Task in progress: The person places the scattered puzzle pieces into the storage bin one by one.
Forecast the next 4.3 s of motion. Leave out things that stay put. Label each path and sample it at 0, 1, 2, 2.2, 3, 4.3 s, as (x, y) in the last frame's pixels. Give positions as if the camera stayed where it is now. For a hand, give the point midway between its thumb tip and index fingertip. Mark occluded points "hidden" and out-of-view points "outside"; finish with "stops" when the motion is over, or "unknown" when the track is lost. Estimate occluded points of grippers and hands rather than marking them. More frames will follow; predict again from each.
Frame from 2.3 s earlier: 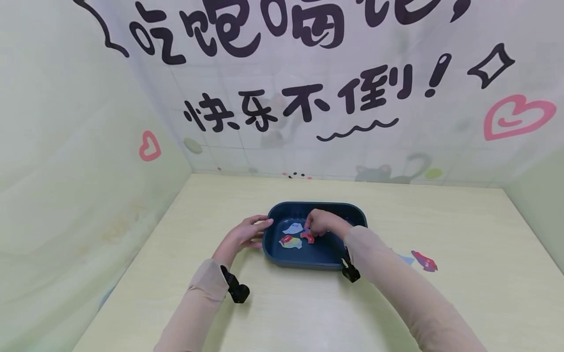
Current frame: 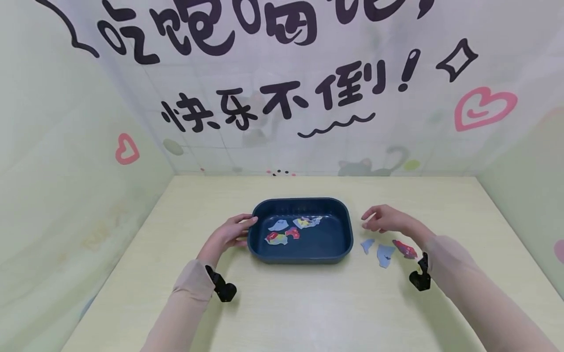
magenta puzzle piece: (405, 249) (404, 249) (400, 245) (397, 241) (366, 221) (319, 229)
right hand: (352, 223) (392, 248) (386, 246) (383, 240) (352, 220) (306, 227)

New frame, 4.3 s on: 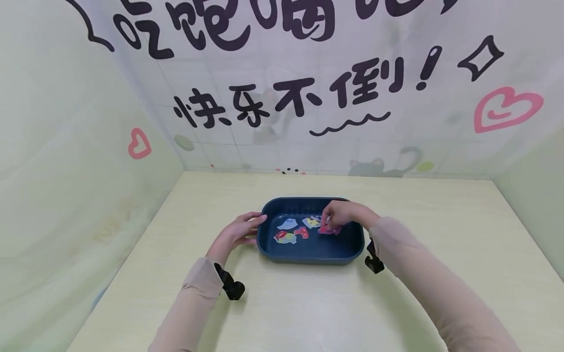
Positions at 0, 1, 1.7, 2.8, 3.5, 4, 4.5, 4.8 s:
right hand: (317, 228) (314, 226) (318, 219) (349, 211) (369, 235) (382, 253) (383, 257) (387, 259)

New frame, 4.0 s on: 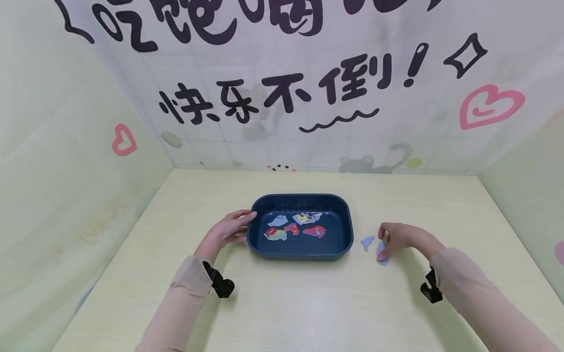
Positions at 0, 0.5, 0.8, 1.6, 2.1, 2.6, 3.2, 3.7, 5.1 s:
large light blue puzzle piece: (382, 253) (381, 253) (383, 253) (386, 250) (373, 226) (347, 214) (324, 221) (307, 236) (298, 246)
right hand: (370, 249) (372, 252) (376, 254) (383, 249) (368, 228) (343, 216) (320, 220) (300, 232) (312, 222)

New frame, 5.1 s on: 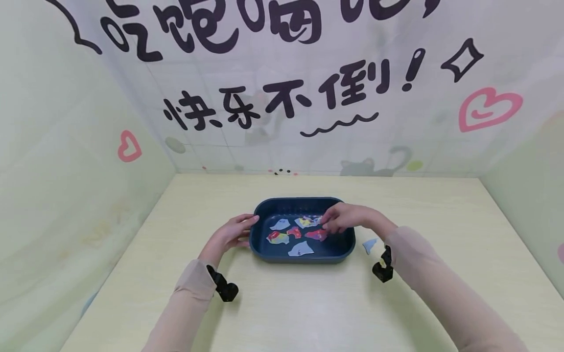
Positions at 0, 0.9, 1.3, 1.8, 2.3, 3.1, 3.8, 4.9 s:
small light blue puzzle piece: (369, 245) (369, 245) (369, 245) (368, 243) (368, 246) (374, 252) (379, 242) (344, 224)
right hand: (313, 225) (353, 218) (359, 228) (358, 242) (359, 246) (367, 251) (374, 243) (336, 223)

